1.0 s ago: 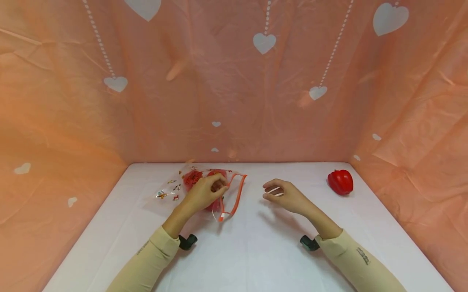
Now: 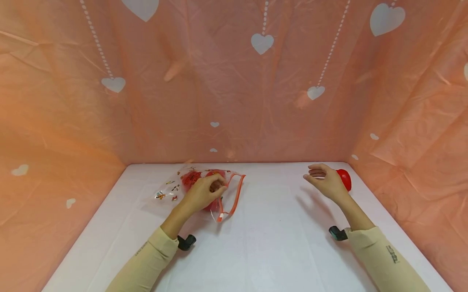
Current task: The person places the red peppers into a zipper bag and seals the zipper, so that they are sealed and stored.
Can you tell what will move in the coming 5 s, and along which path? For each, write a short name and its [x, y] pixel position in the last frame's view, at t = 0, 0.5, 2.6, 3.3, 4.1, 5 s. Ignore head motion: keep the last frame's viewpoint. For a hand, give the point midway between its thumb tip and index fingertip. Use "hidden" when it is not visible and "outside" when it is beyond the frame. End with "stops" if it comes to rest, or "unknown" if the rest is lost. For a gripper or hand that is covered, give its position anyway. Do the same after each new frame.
red bell pepper: [341, 180] [341, 180] [328, 179] [306, 177] [286, 179] [265, 184]
right hand: [304, 172] [322, 166] [331, 180] [308, 178] [288, 179] [269, 185]

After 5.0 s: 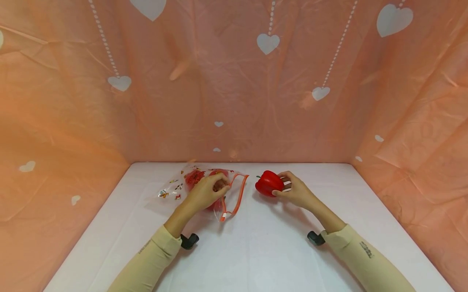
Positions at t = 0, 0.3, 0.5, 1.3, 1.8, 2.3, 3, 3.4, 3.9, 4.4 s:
red bell pepper: [269, 184] [262, 187] [258, 189] [240, 189] [237, 187] [237, 185] [230, 186] [227, 184] [224, 182] [222, 183]
right hand: [273, 185] [265, 188] [261, 189] [243, 192] [241, 190] [242, 189] [234, 191] [232, 190] [231, 190] [232, 197]

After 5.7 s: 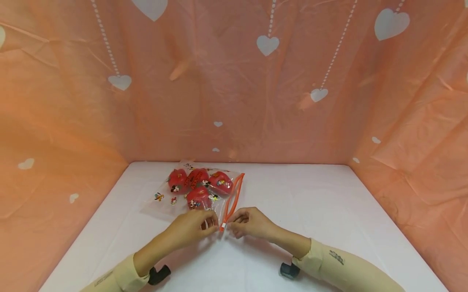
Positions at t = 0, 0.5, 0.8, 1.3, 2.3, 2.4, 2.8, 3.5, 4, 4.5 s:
right hand: [226, 227] [223, 230] [222, 229] [220, 229] [217, 227] [216, 228] [216, 227] [217, 222] [221, 216] [223, 210]

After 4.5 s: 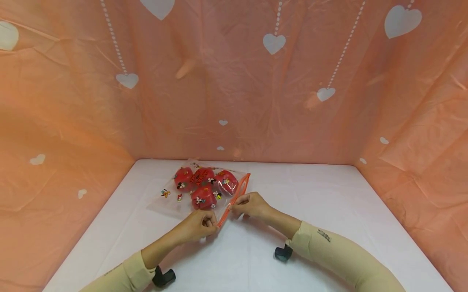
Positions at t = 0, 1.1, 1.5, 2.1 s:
right hand: [229, 209] [236, 193] [238, 187] [242, 181]

